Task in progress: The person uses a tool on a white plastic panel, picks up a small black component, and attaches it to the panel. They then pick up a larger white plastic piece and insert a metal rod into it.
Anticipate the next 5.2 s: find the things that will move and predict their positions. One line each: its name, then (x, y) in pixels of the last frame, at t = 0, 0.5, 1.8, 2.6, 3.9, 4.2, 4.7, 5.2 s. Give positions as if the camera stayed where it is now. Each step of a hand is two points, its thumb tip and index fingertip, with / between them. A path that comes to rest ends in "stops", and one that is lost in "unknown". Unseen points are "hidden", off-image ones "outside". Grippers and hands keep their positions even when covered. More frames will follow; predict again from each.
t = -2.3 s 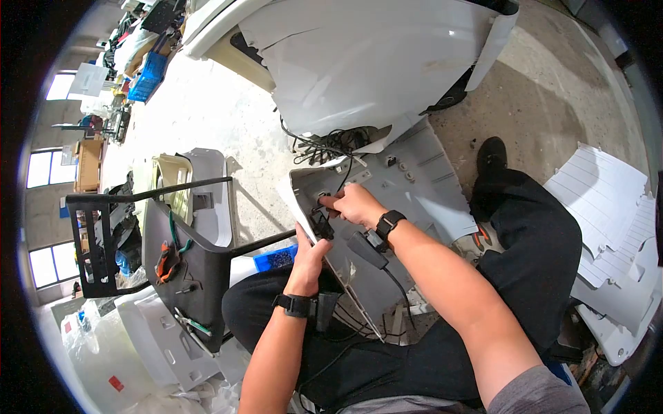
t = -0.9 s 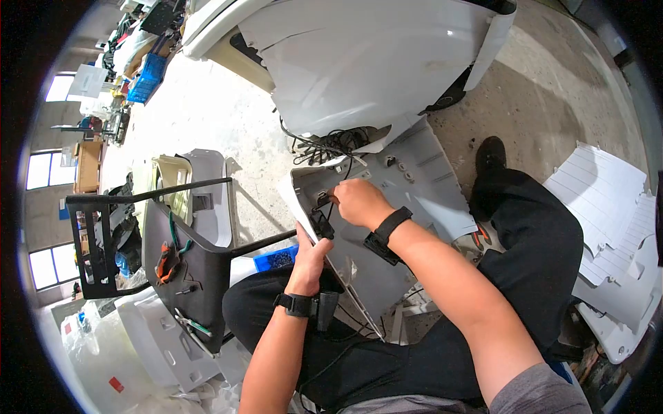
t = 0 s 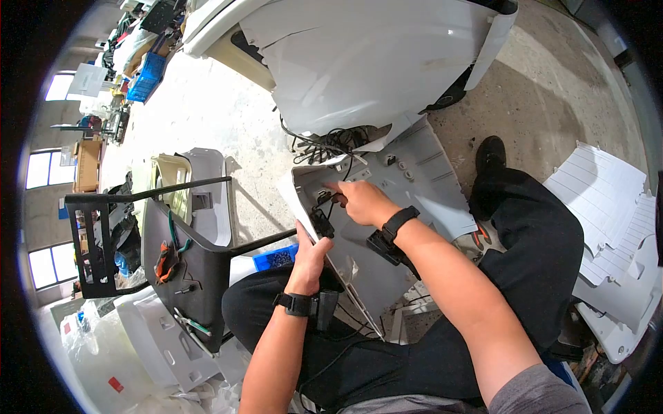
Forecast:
right hand: (342, 198)/(330, 192) (344, 198)/(337, 194) (333, 204)/(327, 197) (339, 197)/(338, 194) (344, 200)/(336, 194) (338, 200)/(337, 196) (335, 199)/(338, 198) (331, 206)/(333, 205)

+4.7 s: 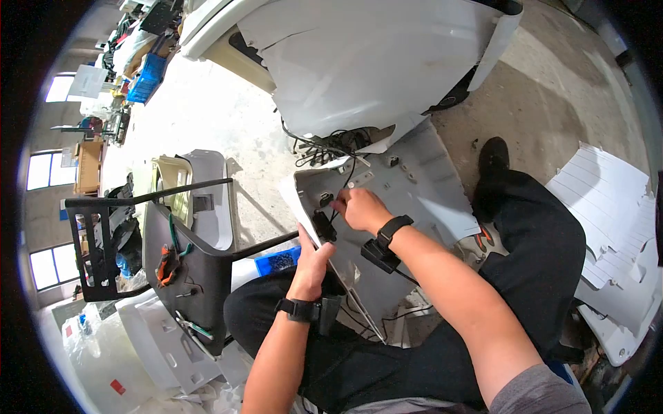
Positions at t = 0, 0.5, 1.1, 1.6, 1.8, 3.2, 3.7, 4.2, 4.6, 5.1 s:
white plastic housing panel with gray interior: (401, 203) (392, 202) (395, 207) (387, 203) stops
thin black hex key: (336, 201) (333, 211) hidden hidden hidden (314, 206) stops
right hand: (337, 202)/(340, 201) (333, 209)/(334, 209) (323, 207)/(330, 204) (320, 211)/(325, 211) (319, 210)/(325, 211) (321, 212)/(326, 211) (326, 213)/(329, 211) (321, 213)/(326, 209) stops

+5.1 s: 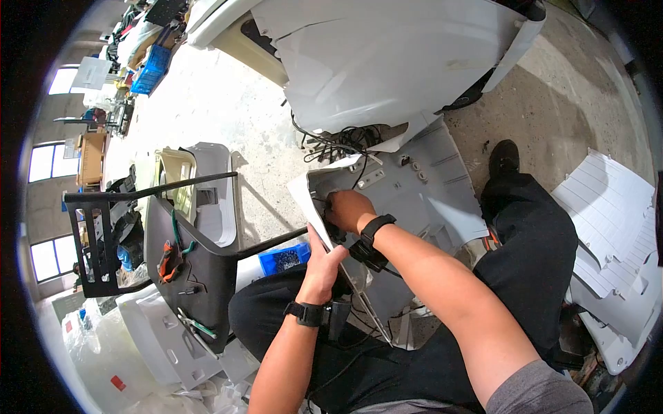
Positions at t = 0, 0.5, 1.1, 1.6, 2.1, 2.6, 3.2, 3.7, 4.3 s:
white plastic housing panel with gray interior: (404, 206) (403, 206) (403, 206) (403, 205) (403, 206) (403, 206) (403, 206) (403, 206) (355, 225)
thin black hex key: (323, 202) (323, 201) (325, 204) (322, 203) (324, 204) (324, 203) (327, 198) (329, 194) (194, 222)
right hand: (330, 212)/(336, 209) (331, 210)/(335, 207) (334, 213)/(334, 210) (331, 212)/(330, 205) (333, 212)/(331, 205) (329, 210)/(334, 207) (337, 213)/(335, 209) (337, 205)/(339, 202) (201, 239)/(212, 238)

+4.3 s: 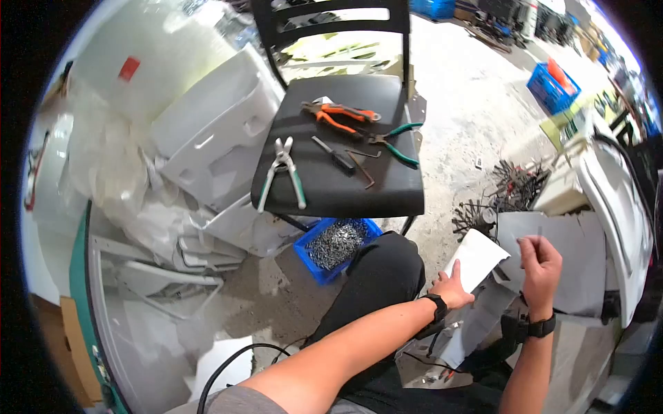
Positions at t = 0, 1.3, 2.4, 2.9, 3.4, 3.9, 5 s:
white plastic housing panel with gray interior: (482, 295) (486, 308) (475, 306) (461, 308) (479, 301) (488, 323) (489, 315)
thin black hex key: (539, 239) (467, 284) (526, 314) (520, 310) (481, 313) hidden (511, 370)
small black component with cable: (456, 276) (456, 276) (519, 320) (513, 333) (542, 303) stops
left hand: (469, 299)/(453, 259) (456, 295)/(452, 260) (450, 298)/(449, 259) (439, 299)/(438, 260) (468, 305)/(457, 269) (474, 281)/(467, 265) (486, 264)/(469, 239)
right hand: (525, 241)/(520, 244) (462, 283)/(457, 288) (524, 315)/(517, 317) (515, 314)/(512, 315) (474, 311)/(465, 315) (505, 322)/(505, 317) (499, 379)/(501, 364)

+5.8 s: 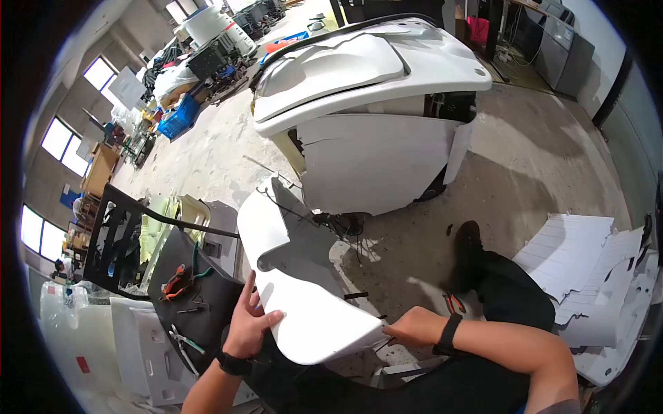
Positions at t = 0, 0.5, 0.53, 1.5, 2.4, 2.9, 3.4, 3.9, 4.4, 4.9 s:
white plastic housing panel with gray interior: (300, 285) (315, 299) (317, 299) (301, 303) (314, 309) (304, 312) (304, 311) (299, 312) (295, 315) (292, 318)
thin black hex key: (385, 343) (351, 308) (348, 305) (288, 235) (356, 199) (350, 215) (330, 255) (318, 283) (294, 312) (288, 315)
small black component with cable: (305, 251) (305, 251) (305, 251) (265, 227) hidden hidden hidden hidden hidden hidden
left hand: (284, 315)/(257, 273) (316, 334)/(288, 301) (317, 333)/(288, 300) (303, 333)/(280, 305) (310, 331)/(275, 304) (312, 333)/(269, 307) (292, 323)/(259, 303) (277, 322)/(275, 314) (275, 323)/(271, 313) (267, 320)/(269, 313)
right hand: (394, 341)/(388, 331) (422, 323)/(423, 322) (423, 322)/(424, 321) (293, 234)/(305, 239) (355, 211)/(363, 211) (344, 226)/(353, 226) (336, 251)/(340, 257) (331, 284)/(331, 282) (304, 311)/(307, 311) (297, 312)/(301, 314)

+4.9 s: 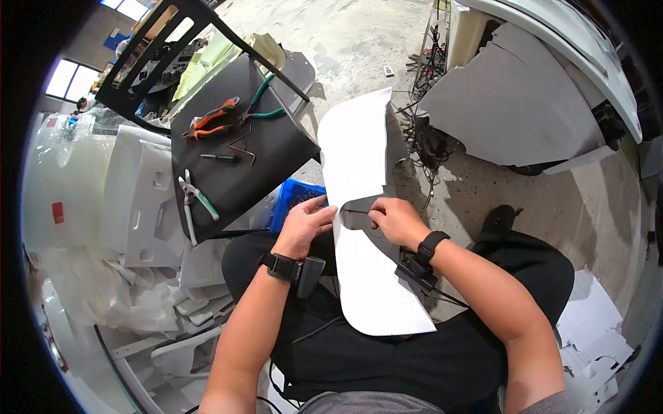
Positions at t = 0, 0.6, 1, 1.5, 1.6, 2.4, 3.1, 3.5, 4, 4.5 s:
white plastic housing panel with gray interior: (363, 217) (366, 207) (360, 196) (354, 198) (354, 197) (363, 198) (366, 221) stops
right hand: (372, 213)/(372, 216) (355, 213)/(354, 220) (351, 208)/(350, 213) (348, 209)/(344, 210) (349, 209)/(345, 212) (350, 207)/(350, 215) (372, 210)/(372, 215) (370, 209)/(370, 213) (372, 208)/(371, 205) (377, 212)/(377, 208)

